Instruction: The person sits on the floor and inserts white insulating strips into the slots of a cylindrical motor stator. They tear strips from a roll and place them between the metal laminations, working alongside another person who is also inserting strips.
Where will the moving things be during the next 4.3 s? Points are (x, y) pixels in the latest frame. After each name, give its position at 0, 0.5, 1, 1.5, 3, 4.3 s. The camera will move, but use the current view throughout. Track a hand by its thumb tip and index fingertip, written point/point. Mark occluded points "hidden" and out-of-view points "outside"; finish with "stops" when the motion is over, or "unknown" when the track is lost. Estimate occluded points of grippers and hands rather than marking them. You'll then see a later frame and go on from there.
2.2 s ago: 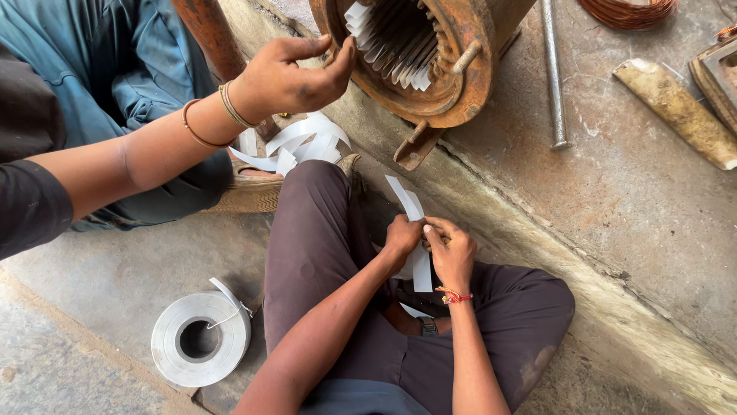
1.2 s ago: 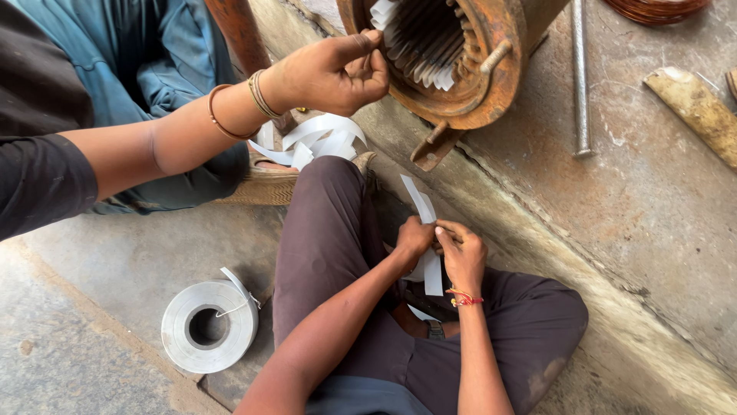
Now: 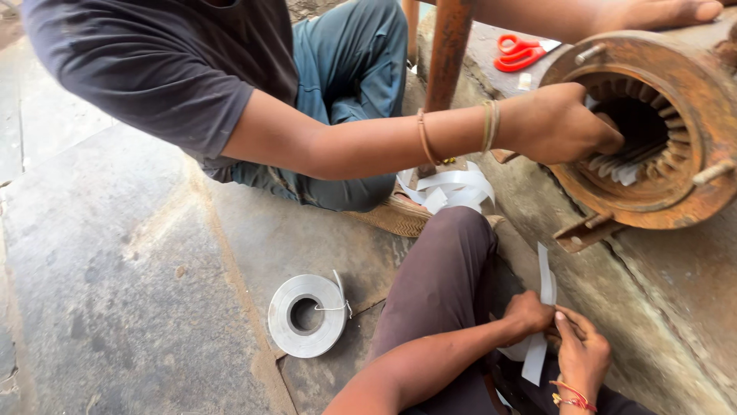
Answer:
right hand: (559, 315)/(558, 309) (559, 315)/(557, 309) (559, 315)/(558, 310) (560, 318)/(560, 314) (573, 323)/(565, 307) (573, 238)/(584, 217)

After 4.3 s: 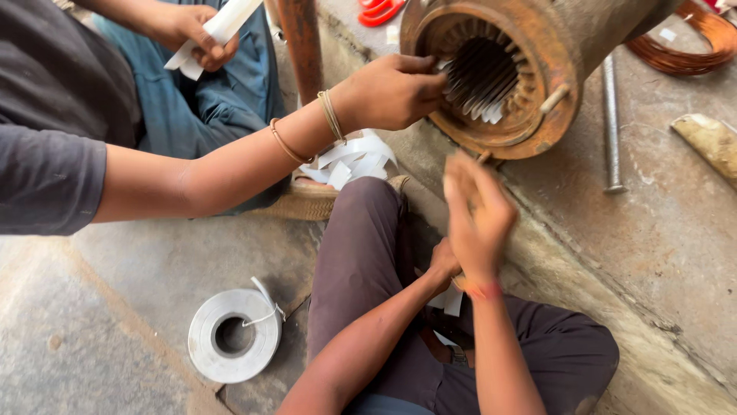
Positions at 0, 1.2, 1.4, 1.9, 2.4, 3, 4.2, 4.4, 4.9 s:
rusty cylindrical motor stator: (507, 60) (507, 60) (507, 60) (507, 60) (507, 60) (507, 60) (461, 62) (461, 55) (475, 40)
white insulating strip: hidden (451, 205) (457, 224) (448, 236) (442, 220) (443, 202) (362, 137) (368, 122) (381, 83)
white insulating strip: hidden (445, 196) (448, 209) (436, 220) (427, 198) (438, 208) hidden hidden hidden
right hand: (452, 185)/(456, 161) (434, 213)/(438, 204) (456, 236)/(458, 227) (479, 250)/(486, 245) (472, 254)/(476, 249) (453, 244)/(469, 230) (601, 29)/outside (601, 34)/(586, 1) (589, 42)/(579, 14)

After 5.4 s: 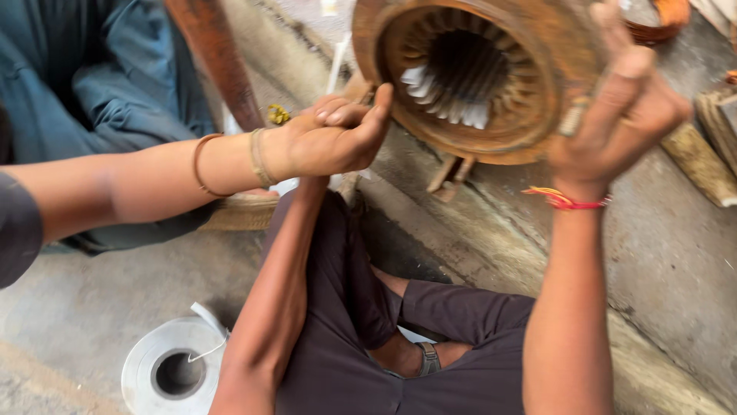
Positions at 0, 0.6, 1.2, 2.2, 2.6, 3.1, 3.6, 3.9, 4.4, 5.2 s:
rusty cylindrical motor stator: (474, 69) (501, 77) (512, 169) stops
white insulating strip: (336, 69) (337, 92) (426, 256) (449, 281) (455, 279) (460, 276) (458, 267) (483, 312) (482, 312) (453, 318)
white insulating strip: hidden hidden (409, 241) (389, 282) (408, 285) (399, 294) (403, 294) (400, 294) (398, 293) (393, 279)
left hand: (349, 100)/(312, 119) (367, 114)/(341, 125) (432, 257)/(440, 266) (425, 240)/(417, 238) (448, 257)/(439, 251) (447, 256)/(438, 249) (454, 265)/(453, 255) (453, 263)/(451, 258) (450, 260)/(448, 254) (440, 251)/(436, 246)
right hand: (636, 54)/outside (674, 71)/(711, 42) (423, 285)/(425, 276) (454, 301)/(454, 284) (436, 277)/(458, 254) (447, 273)/(465, 255) (457, 274)/(464, 261) (453, 274)/(463, 263) (451, 272)/(458, 265) (443, 271)/(449, 259)

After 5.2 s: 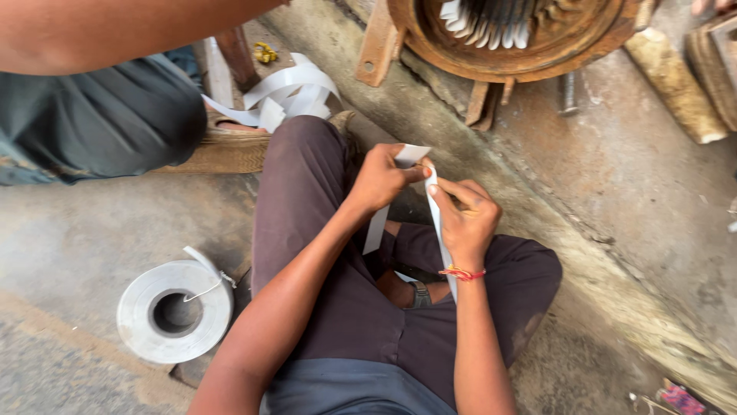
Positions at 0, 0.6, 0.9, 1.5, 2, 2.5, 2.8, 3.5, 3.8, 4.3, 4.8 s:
white insulating strip: (442, 233) (440, 238) (435, 245) (454, 242) hidden hidden hidden hidden hidden hidden hidden
white insulating strip: (382, 202) (391, 202) (390, 204) (498, 191) hidden hidden hidden hidden hidden hidden hidden
left hand: (429, 171)/(425, 167) (425, 176)/(425, 179) (414, 173)/(416, 177) outside outside outside outside outside outside outside outside
right hand: (432, 185)/(438, 174) (432, 193)/(434, 187) (427, 193)/(427, 186) (410, 176)/(407, 168) (382, 160)/(380, 157) (376, 161)/(375, 155) (374, 154)/(374, 148) stops

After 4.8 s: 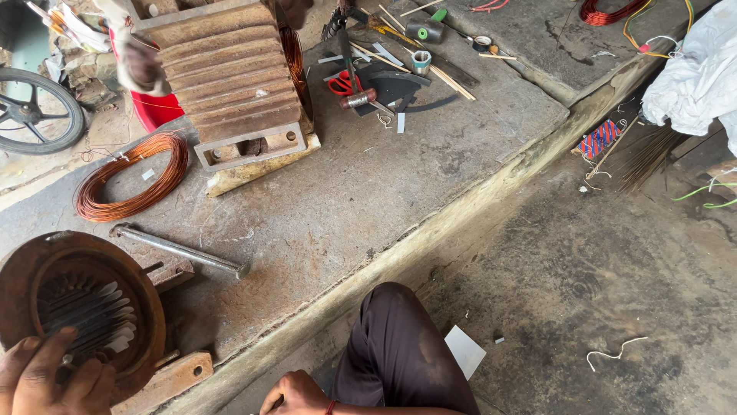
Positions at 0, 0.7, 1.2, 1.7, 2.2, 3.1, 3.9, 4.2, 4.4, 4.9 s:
left hand: (105, 376)/(100, 372) (97, 381)/(93, 373) (99, 376)/(96, 365) (104, 376)/(97, 367) (101, 377)/(94, 369) (95, 364)/(101, 355) (135, 344)/(129, 340) (196, 369)/(180, 375) (266, 412)/outside (270, 413)/outside

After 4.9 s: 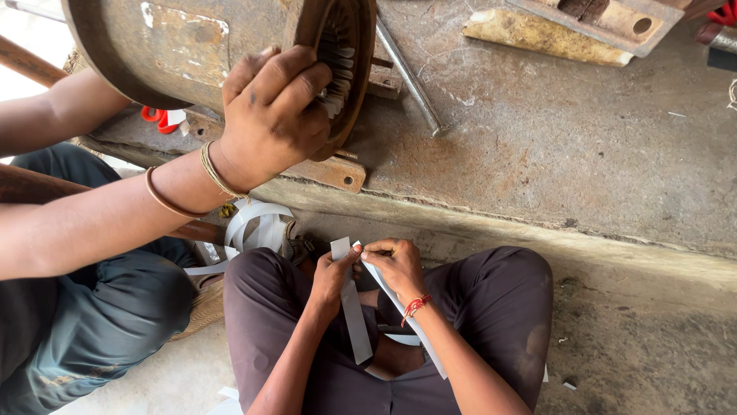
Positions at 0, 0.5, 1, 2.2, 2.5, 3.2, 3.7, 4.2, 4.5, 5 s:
white insulating strip: (403, 309) (405, 311) (409, 314) (416, 306) (423, 306) (425, 301) (429, 302) (430, 309) (426, 314) (411, 293)
white insulating strip: (351, 302) (353, 302) (355, 303) (359, 305) (363, 305) (369, 305) (370, 302) (374, 298) (374, 295) (371, 290)
left hand: (357, 247)/(359, 260) (359, 246)/(361, 260) (361, 247)/(364, 262) (368, 250)/(372, 261) (374, 249)/(379, 259) (378, 247)/(383, 256) (380, 247)/(384, 255) (380, 247)/(381, 255) (377, 244)/(381, 254) (368, 237)/(378, 245)
right hand: (362, 256)/(364, 251) (363, 255)/(366, 251) (366, 255)/(369, 251) (372, 260)/(374, 253) (378, 260)/(380, 254) (383, 259)/(383, 251) (383, 259)/(382, 252) (384, 262)/(384, 253) (379, 267)/(382, 257) (381, 255)/(383, 246)

